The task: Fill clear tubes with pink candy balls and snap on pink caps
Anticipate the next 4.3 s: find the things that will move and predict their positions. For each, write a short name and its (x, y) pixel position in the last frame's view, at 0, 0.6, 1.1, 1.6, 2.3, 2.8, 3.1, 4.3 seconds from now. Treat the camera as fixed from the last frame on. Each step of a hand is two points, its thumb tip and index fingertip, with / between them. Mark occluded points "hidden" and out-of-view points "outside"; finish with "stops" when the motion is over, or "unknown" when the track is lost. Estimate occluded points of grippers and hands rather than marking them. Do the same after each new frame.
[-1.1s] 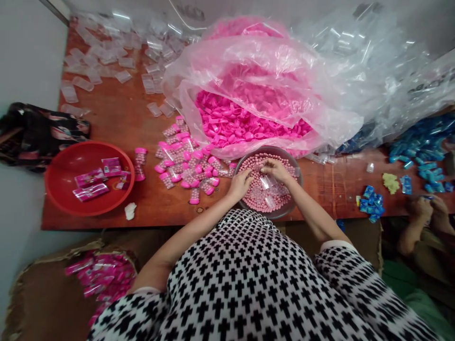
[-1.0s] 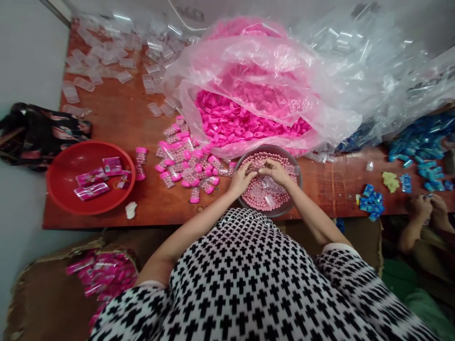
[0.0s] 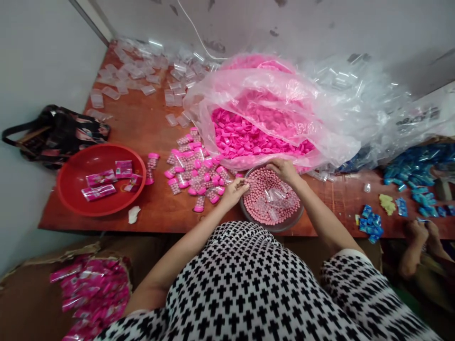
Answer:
clear plastic tube: (245, 183) (241, 176) (248, 184) (248, 185) (243, 198) hidden hidden hidden
pink cap: hidden hidden (253, 181) (252, 181) (247, 196) hidden hidden hidden
clear plastic tube: hidden hidden hidden hidden hidden (274, 194) (269, 196) (256, 182)
left hand: (250, 185)/(250, 182) (243, 178)/(244, 174) (249, 185)/(252, 180) (247, 184)/(250, 177) (246, 199)/(250, 195) (222, 179)/(221, 170) (260, 197)/(262, 192) (259, 184)/(260, 183)
right hand: (267, 166)/(266, 165) (264, 150)/(263, 146) (255, 185)/(253, 183) (257, 187)/(253, 180) (248, 197)/(247, 195) (274, 195)/(271, 186) (274, 195)/(277, 193) (274, 180)/(272, 181)

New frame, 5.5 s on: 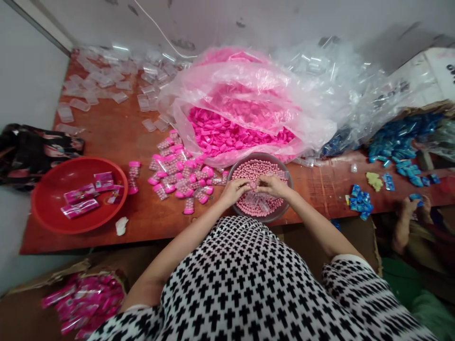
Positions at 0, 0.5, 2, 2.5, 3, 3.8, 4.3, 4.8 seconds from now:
clear plastic tube: (252, 184) (237, 178) (234, 175) (237, 178) (235, 175) (231, 189) hidden hidden
pink cap: hidden hidden (251, 166) (242, 177) (238, 170) (235, 185) hidden hidden
clear plastic tube: hidden hidden hidden hidden hidden hidden (260, 188) (251, 179)
left hand: (249, 187)/(251, 183) (240, 180)/(242, 175) (237, 176)/(239, 170) (240, 180)/(243, 176) (235, 176)/(237, 170) (232, 187)/(233, 182) (225, 184)/(226, 177) (236, 186)/(239, 182)
right hand: (255, 190)/(257, 188) (253, 144)/(253, 146) (249, 174)/(250, 166) (244, 181)/(245, 180) (252, 177)/(249, 168) (240, 180)/(236, 181) (257, 189)/(259, 185) (252, 178)/(251, 181)

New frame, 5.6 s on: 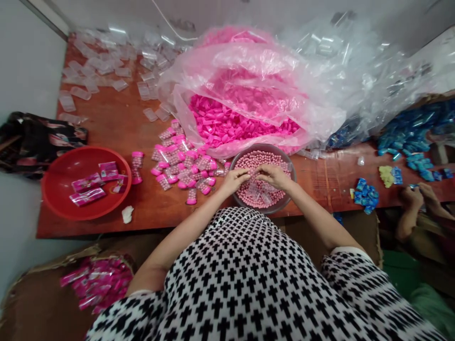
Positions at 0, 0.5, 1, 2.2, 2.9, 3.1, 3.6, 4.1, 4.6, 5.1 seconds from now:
clear plastic tube: (252, 173) (241, 172) (237, 164) (241, 161) (244, 165) (245, 166) (244, 170) (240, 170) (236, 178) (174, 159)
pink cap: hidden hidden hidden (249, 157) (255, 157) (248, 163) (248, 168) (243, 167) (240, 175) (179, 153)
left hand: (250, 177)/(253, 172) (246, 175)/(246, 172) (242, 166)/(242, 163) (241, 164)/(241, 161) (246, 168)/(248, 162) (246, 168)/(249, 164) (246, 171)/(251, 169) (241, 172)/(242, 167) (238, 176)/(242, 171) (181, 159)/(179, 151)
right hand: (255, 178)/(254, 176) (271, 150)/(268, 149) (269, 129)/(272, 130) (249, 162)/(248, 153) (254, 163)/(252, 153) (249, 168)/(246, 161) (248, 171)/(247, 170) (260, 169)/(256, 164) (242, 173)/(238, 175) (228, 140)/(227, 138)

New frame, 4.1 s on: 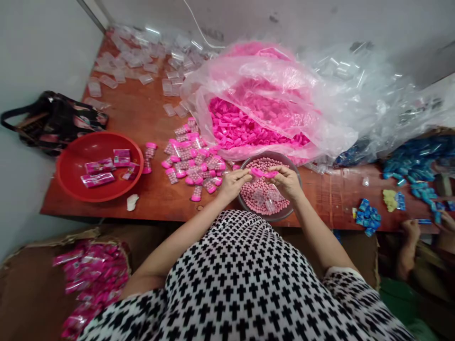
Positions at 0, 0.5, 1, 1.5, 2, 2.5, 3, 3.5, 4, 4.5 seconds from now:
clear plastic tube: (252, 174) (247, 181) (191, 156) hidden hidden hidden hidden hidden hidden hidden
pink cap: (256, 171) (252, 179) (196, 151) hidden hidden hidden hidden hidden hidden hidden
clear plastic tube: hidden hidden hidden hidden hidden (278, 184) (269, 180) (241, 173) (261, 177) (256, 179)
left hand: (253, 177)/(254, 172) (250, 179)/(254, 176) (198, 156)/(196, 148) (208, 164)/(210, 160) (238, 178)/(242, 174) (261, 188)/(264, 184) (268, 185)/(269, 182) (245, 175)/(246, 170) (260, 178)/(262, 174) (256, 180)/(258, 176)
right hand: (273, 176)/(268, 171) (254, 178)/(249, 179) (243, 144)/(242, 142) (222, 140)/(221, 142) (274, 169)/(272, 168) (279, 189)/(278, 183) (270, 185)/(268, 177) (260, 179)/(257, 179) (263, 184)/(262, 173) (263, 182)/(265, 183)

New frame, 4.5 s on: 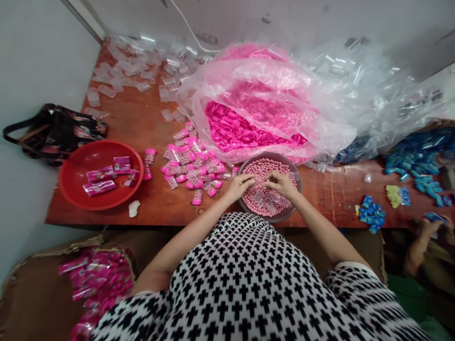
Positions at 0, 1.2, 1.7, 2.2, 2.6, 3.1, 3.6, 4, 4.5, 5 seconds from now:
clear plastic tube: (255, 180) (238, 162) (251, 171) (250, 177) (248, 180) (255, 179) (238, 183) hidden hidden hidden
pink cap: hidden (243, 152) (256, 168) (254, 175) (253, 178) (258, 178) (242, 179) hidden hidden hidden
clear plastic tube: hidden hidden hidden hidden hidden hidden hidden hidden (274, 176) (254, 180)
left hand: (255, 181)/(257, 177) (235, 161)/(237, 157) (250, 173)/(251, 167) (251, 179)/(254, 175) (251, 180)/(253, 174) (254, 181)/(257, 176) (242, 183)/(245, 179) (225, 173)/(224, 162) (251, 187)/(253, 181) (247, 184)/(249, 176)
right hand: (262, 183)/(264, 183) (242, 154)/(243, 151) (257, 173)/(254, 168) (254, 180)/(256, 178) (253, 182)/(253, 178) (261, 179)/(256, 176) (244, 178)/(240, 181) (277, 178)/(271, 176) (275, 176)/(273, 175) (255, 185)/(253, 181)

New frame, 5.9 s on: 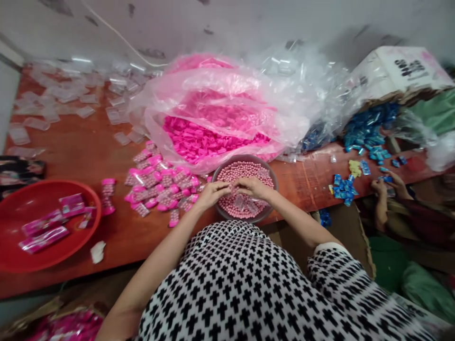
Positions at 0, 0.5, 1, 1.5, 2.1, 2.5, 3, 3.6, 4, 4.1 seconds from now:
clear plastic tube: (233, 188) (223, 181) (217, 179) (224, 178) (223, 184) (223, 181) (222, 179) (223, 185) (218, 183) (216, 183)
left hand: (232, 190)/(234, 185) (226, 182)/(228, 180) (221, 179)/(223, 176) (229, 180)/(232, 177) (225, 184)/(229, 186) (226, 181)/(230, 181) (224, 182)/(227, 178) (226, 186)/(224, 196) (218, 184)/(221, 180) (217, 182)/(220, 179)
right hand: (236, 192)/(232, 189) (252, 157)/(250, 157) (243, 143)/(241, 137) (230, 178)/(229, 171) (227, 187)/(230, 179) (226, 182)/(227, 175) (228, 180)/(225, 174) (229, 187)/(225, 180) (224, 189)/(217, 173) (222, 192)/(217, 170)

